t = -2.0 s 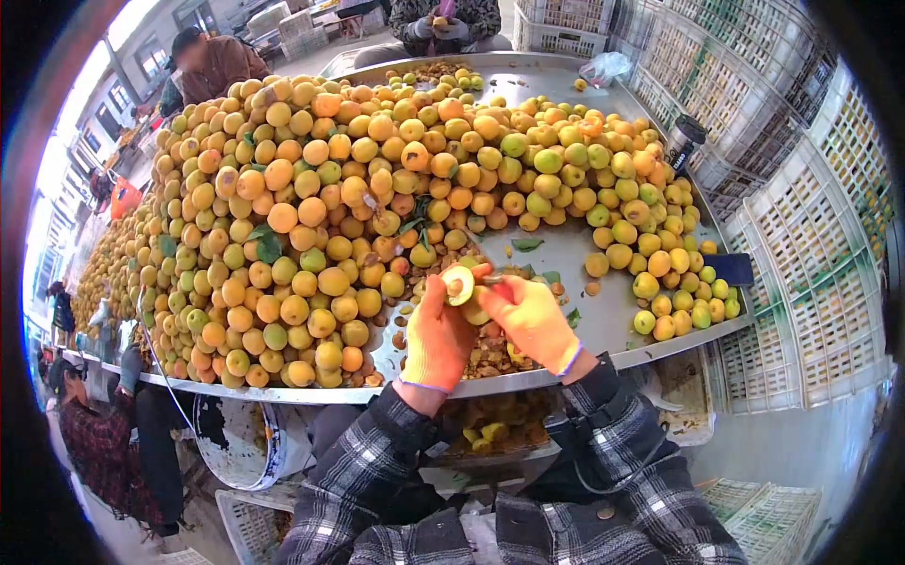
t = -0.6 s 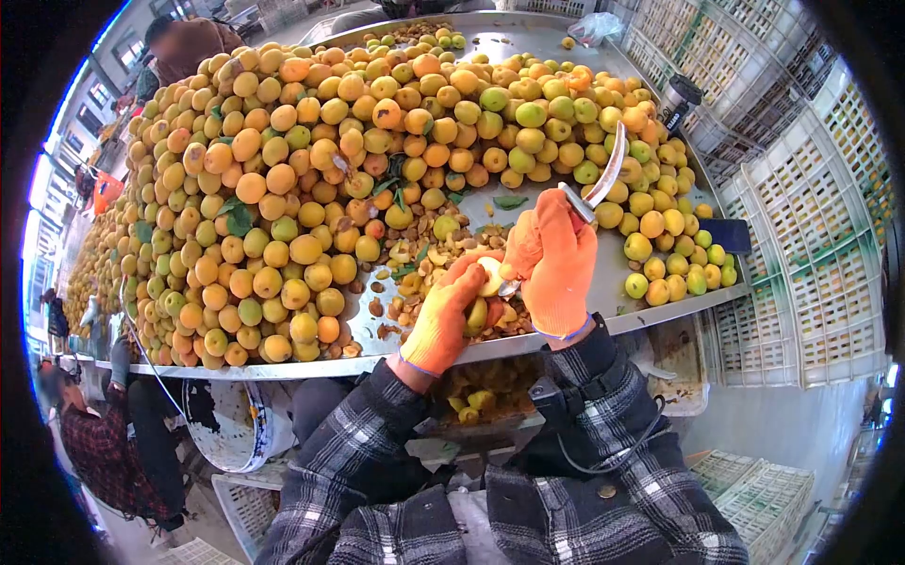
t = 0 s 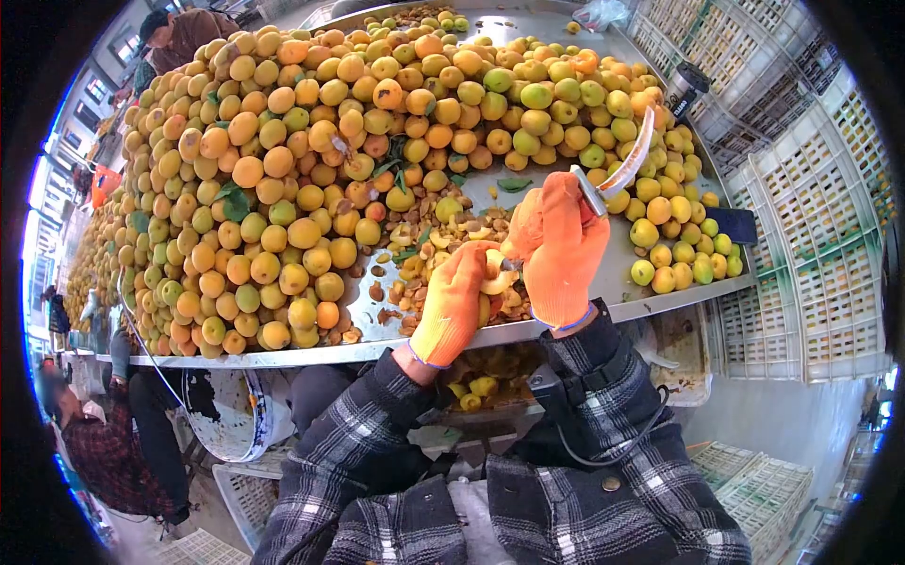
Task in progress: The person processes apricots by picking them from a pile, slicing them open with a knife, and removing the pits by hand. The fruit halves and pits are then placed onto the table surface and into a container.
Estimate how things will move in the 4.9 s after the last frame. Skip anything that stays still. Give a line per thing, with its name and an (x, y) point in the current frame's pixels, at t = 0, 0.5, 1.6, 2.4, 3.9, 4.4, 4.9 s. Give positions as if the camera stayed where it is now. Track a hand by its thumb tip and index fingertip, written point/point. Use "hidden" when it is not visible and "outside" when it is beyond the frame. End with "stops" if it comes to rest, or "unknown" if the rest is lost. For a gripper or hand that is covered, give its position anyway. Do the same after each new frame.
curved-blade pitting knife: (598, 195) (579, 199) (575, 191) (548, 203) (477, 253) (461, 250) (463, 267)
halved yellow apricot: (493, 275) (496, 272) (492, 268) (477, 271) hidden hidden (458, 309)
left hand: (478, 244)/(503, 249) (477, 249)/(498, 251) (477, 252)/(490, 250) (454, 255)/(482, 256) (462, 250)/(484, 259) (450, 246)/(461, 241) (486, 307)/(491, 285)
right hand: (547, 177)/(532, 203) (538, 174)/(521, 199) (532, 174)/(511, 189) (531, 179)/(530, 219) (469, 261)/(475, 230) (458, 261)/(466, 231) (463, 268)/(476, 246)

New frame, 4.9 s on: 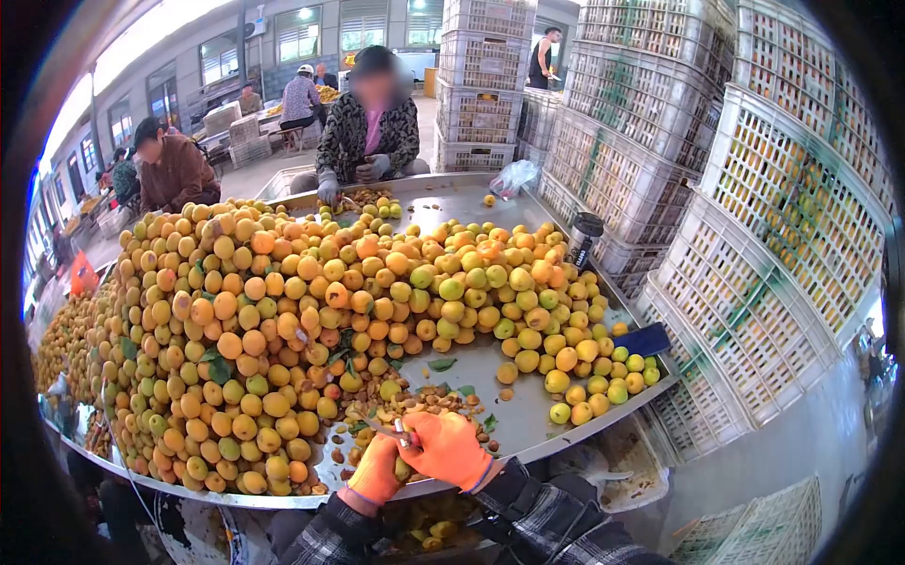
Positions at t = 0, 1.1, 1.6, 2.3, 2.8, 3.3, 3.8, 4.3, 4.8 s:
curved-blade pitting knife: (400, 434) (416, 399) (395, 428) (379, 430) (340, 479) (376, 451) (406, 409) (485, 363) (474, 363)
halved yellow apricot: (402, 463) (392, 428) (387, 463) (362, 473) (318, 524) (201, 561) (347, 555) hidden hidden
left hand: (422, 461)/(423, 444) (384, 415)/(400, 395) (384, 432)/(400, 435) (350, 465)/(359, 443) (300, 514)/(309, 494) (177, 547)/(189, 547) (329, 551)/(341, 531) (410, 484)/(415, 478) (389, 397)/(403, 386)
right hand: (400, 434)/(407, 419) (408, 412)/(417, 408) (391, 457)/(398, 425) (378, 442)/(378, 457) (334, 496)/(340, 501) (366, 461)/(370, 468) (398, 417)/(392, 421) (479, 373)/(473, 383) (470, 373)/(468, 376)

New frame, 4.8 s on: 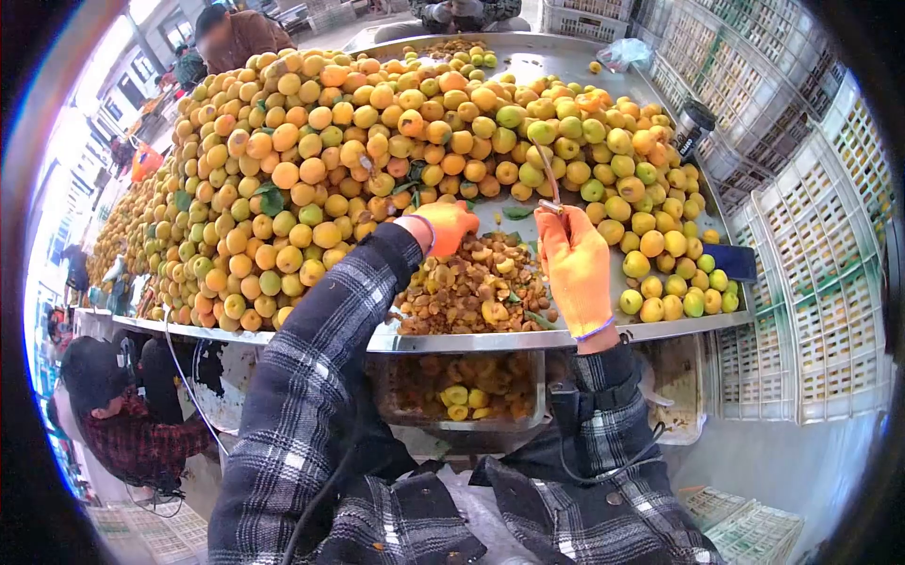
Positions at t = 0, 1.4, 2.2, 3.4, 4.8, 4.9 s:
curved-blade pitting knife: (553, 206) (471, 237) (466, 251) (453, 264) stops
yellow-green apricot: hidden (452, 252) (441, 256) (431, 246) (428, 237) (423, 235)
left hand: (451, 238)/(470, 229) (439, 249)/(460, 236) (427, 246)/(448, 237) (412, 236)/(436, 232) (413, 225)/(448, 229) (422, 226)/(443, 224)
right hand: (545, 215)/(543, 221) (470, 242)/(471, 255) (459, 258)/(470, 263) (448, 273)/(456, 278) (448, 277)/(460, 268) (446, 276)/(459, 268)

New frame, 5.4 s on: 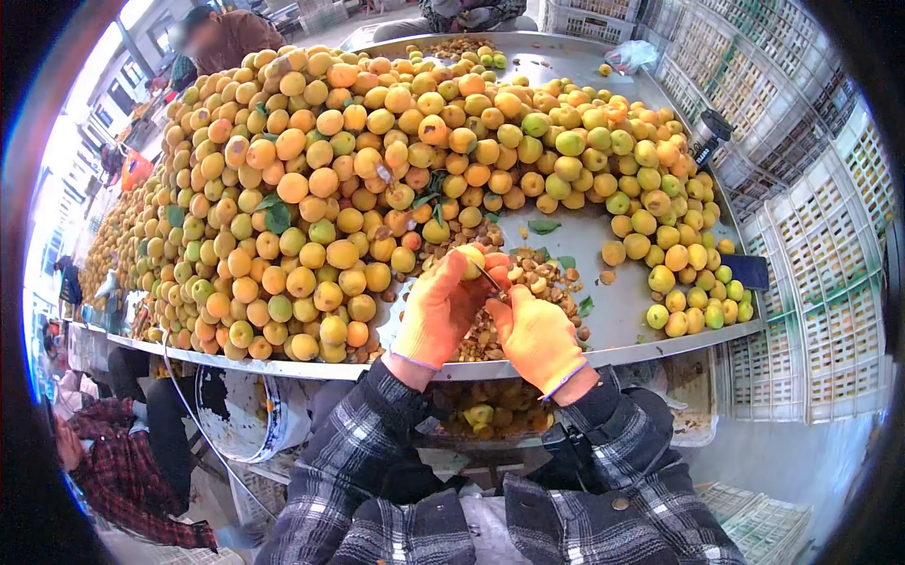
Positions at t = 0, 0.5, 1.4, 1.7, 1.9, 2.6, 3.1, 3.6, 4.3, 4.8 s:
left hand: (447, 250)/(482, 249) (461, 250)/(497, 256) (481, 260)/(478, 233) (479, 280)/(448, 214) (471, 260)/(474, 233) (483, 268)/(476, 264) (493, 272)/(481, 258) (484, 278)/(482, 264) (483, 268)/(472, 250) (489, 281)/(471, 256)
right hand: (496, 305)/(506, 294) (499, 303)/(508, 286) (494, 303)/(503, 303) (497, 300)/(506, 301) (498, 297)/(505, 299) (488, 303)/(491, 310) (494, 300)/(505, 304) (487, 307)/(480, 333) (487, 298)/(494, 310) (490, 304)/(482, 335)

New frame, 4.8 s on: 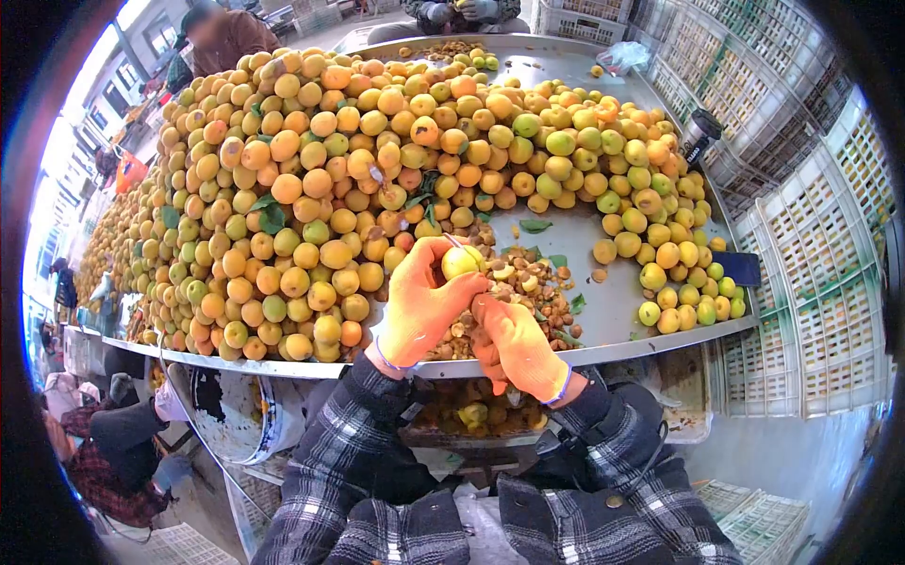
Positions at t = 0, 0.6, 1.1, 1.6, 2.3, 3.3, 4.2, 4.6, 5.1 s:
curved-blade pitting knife: (479, 285) (483, 281) (483, 285) (465, 285) (481, 279) (480, 276) (479, 287) (461, 281) (454, 268)
yellow-green apricot: (462, 264) (462, 254) (459, 256) (459, 264) (461, 262) (463, 260) (449, 273) (445, 274) (450, 262)
left hand: (480, 278)/(462, 254) (475, 268)/(464, 230) (449, 251)/(473, 237) (459, 261)/(469, 251) (455, 253)/(469, 235) (461, 268)/(464, 235) (462, 276)/(441, 221) (460, 276)/(441, 224) (449, 254)/(439, 215)
right hand: (481, 301)/(473, 332) (471, 293)/(482, 308) (475, 290)/(481, 294) (467, 298)/(460, 327) (475, 289)/(481, 290) (477, 290)/(475, 310) (468, 300)/(486, 310) (461, 307)/(461, 333) (468, 292)/(459, 318)

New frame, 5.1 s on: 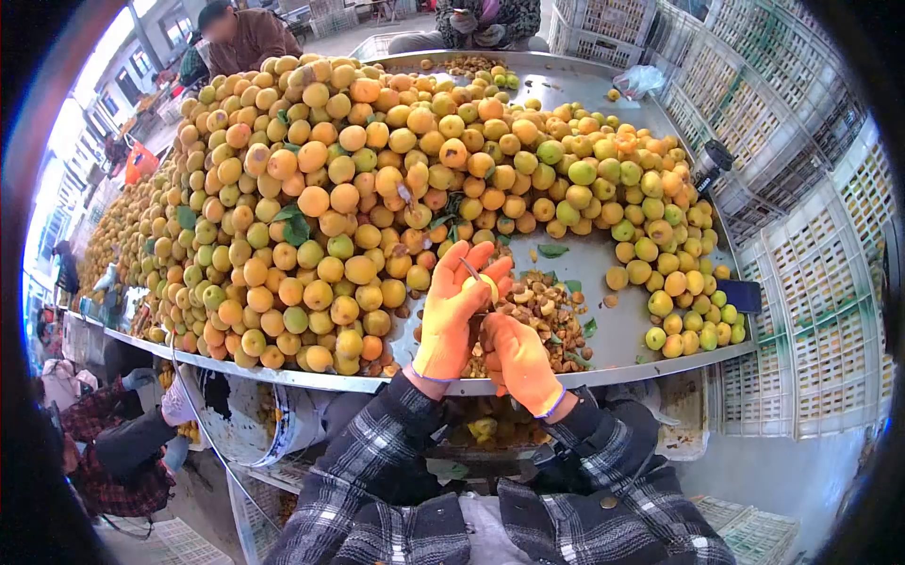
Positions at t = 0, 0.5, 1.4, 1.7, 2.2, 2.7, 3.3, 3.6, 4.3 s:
curved-blade pitting knife: (484, 294) (503, 300) (507, 309) (540, 280) (518, 305) (508, 306) (488, 322) (550, 273) (529, 291)
yellow-green apricot: (482, 290) (483, 282) (490, 290) (506, 296) (500, 310) (503, 308) (507, 304) (508, 303) (497, 306)
left hand: (483, 283)/(472, 242) (470, 273)/(499, 271) (484, 286)/(499, 268) (504, 306)/(508, 265) (486, 293)/(505, 303) (478, 295)/(494, 311) (468, 294)/(489, 301) (473, 275)/(499, 297) (487, 291)/(502, 281)
right hand: (497, 318)/(486, 341) (495, 310)/(499, 320) (506, 317)/(502, 339) (529, 289)/(528, 289) (500, 315)/(518, 292) (494, 314)/(510, 302) (487, 331)/(500, 316) (537, 289)/(527, 292) (513, 299)/(523, 302)

